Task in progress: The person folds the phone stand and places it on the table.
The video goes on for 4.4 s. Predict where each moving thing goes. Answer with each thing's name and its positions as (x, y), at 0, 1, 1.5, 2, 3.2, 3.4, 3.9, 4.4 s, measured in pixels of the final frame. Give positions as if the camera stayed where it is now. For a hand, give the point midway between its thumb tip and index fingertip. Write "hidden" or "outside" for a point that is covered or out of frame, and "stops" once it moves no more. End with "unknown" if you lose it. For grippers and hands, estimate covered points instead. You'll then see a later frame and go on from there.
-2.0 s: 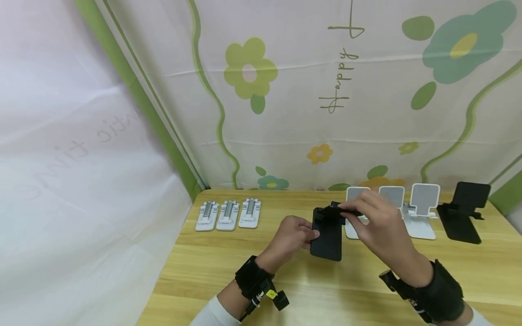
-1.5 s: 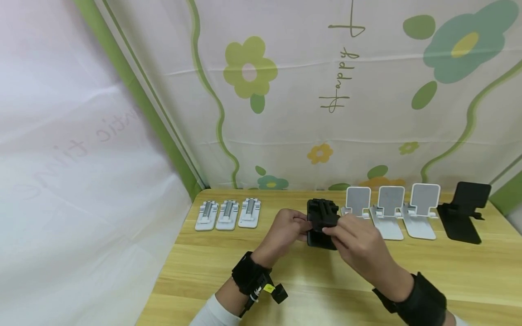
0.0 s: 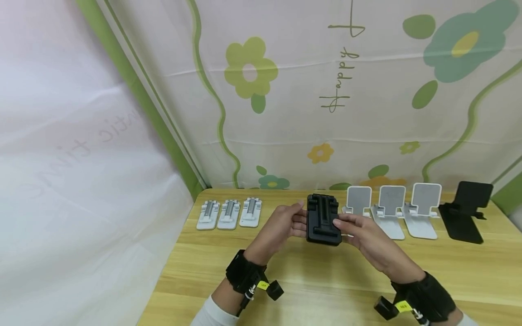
black phone stand: (323, 219) (321, 220) (317, 216) (281, 208) (277, 203) (269, 208) stops
white phone stand: (357, 206) (357, 206) (357, 206) (357, 206) (357, 206) (352, 211) (353, 213) (334, 221)
left hand: (309, 213) (316, 221) (317, 226) (285, 222) (285, 207) (292, 212) (306, 212) (324, 227)
right hand: (336, 218) (332, 229) (328, 227) (335, 236) (358, 189) (357, 190) (356, 193) (341, 200)

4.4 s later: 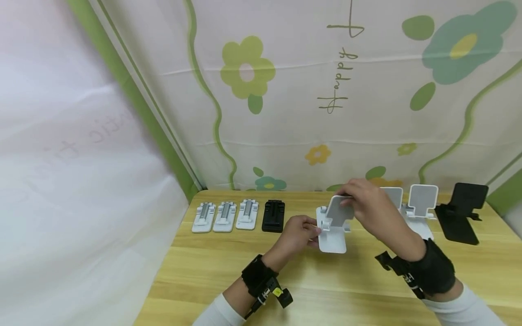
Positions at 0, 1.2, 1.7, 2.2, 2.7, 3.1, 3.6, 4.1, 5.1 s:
white phone stand: (334, 225) (326, 225) (327, 229) (322, 228) (318, 225) (311, 211) (307, 214) (312, 218) (315, 223)
left hand: (322, 230) (320, 233) (322, 235) (316, 233) (313, 225) (306, 212) (302, 213) (305, 214) (313, 219)
right hand: (340, 202) (328, 212) (326, 208) (325, 204) (321, 211) (309, 225) (314, 213) (323, 211) (325, 222)

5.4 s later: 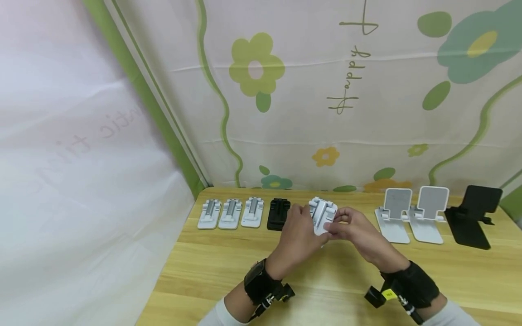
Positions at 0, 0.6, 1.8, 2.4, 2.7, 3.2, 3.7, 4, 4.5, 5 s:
white phone stand: (322, 217) (258, 225) (201, 249) stops
white phone stand: (395, 216) (395, 216) (391, 215) (357, 210) (324, 217) (322, 222) (328, 223) (330, 226) (331, 228) (319, 227)
left hand: (323, 226) (257, 229) (199, 259) (247, 220) (302, 220) (311, 226) (318, 231) (322, 235) (323, 236) (315, 234)
right hand: (329, 223) (375, 198) (396, 192) (369, 192) (343, 198) (333, 204) (330, 213) stops

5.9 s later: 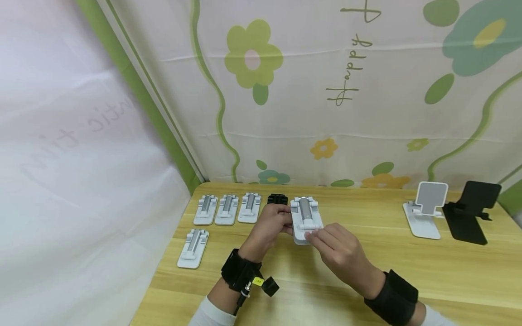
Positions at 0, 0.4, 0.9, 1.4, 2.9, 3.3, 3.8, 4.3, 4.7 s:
white phone stand: (307, 219) (307, 219) (311, 224) (316, 221) (305, 224) (240, 233) (223, 239) stops
left hand: (297, 215) (297, 215) (304, 220) (305, 219) (306, 237) (243, 246) (222, 254) (222, 259) (223, 261)
right hand: (311, 238) (320, 215) (320, 220) (325, 220) (326, 228) (382, 202) (420, 189) (430, 188) (430, 188)

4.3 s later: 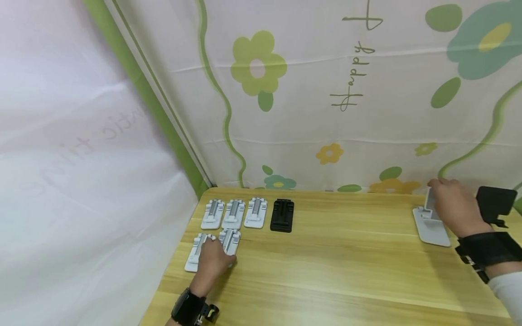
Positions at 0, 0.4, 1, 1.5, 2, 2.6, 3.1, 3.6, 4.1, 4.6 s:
white phone stand: (431, 218) (430, 218) (429, 220) (393, 216) (331, 234) (327, 227) (329, 226) (332, 232) (322, 233) (310, 226)
left hand: (228, 263) (229, 264) (226, 252) (261, 232) (322, 233) (323, 233) (327, 235) (330, 240) (320, 238) (311, 229)
right hand: (439, 193) (439, 193) (437, 195) (409, 193) (351, 206) (338, 203) (335, 209) (338, 210) (336, 210) (325, 233)

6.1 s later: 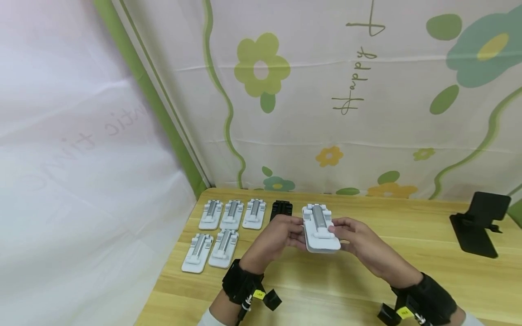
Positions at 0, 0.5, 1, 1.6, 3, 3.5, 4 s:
white phone stand: (320, 228) (322, 228) (321, 228) (320, 225) (251, 244) (252, 244) (253, 240)
black phone stand: (479, 224) (479, 224) (479, 224) (479, 224) hidden hidden (451, 215)
left hand: (311, 227) (317, 230) (319, 229) (322, 236) (248, 256) (251, 259) (261, 248)
right hand: (331, 225) (332, 227) (330, 232) (326, 235) unknown

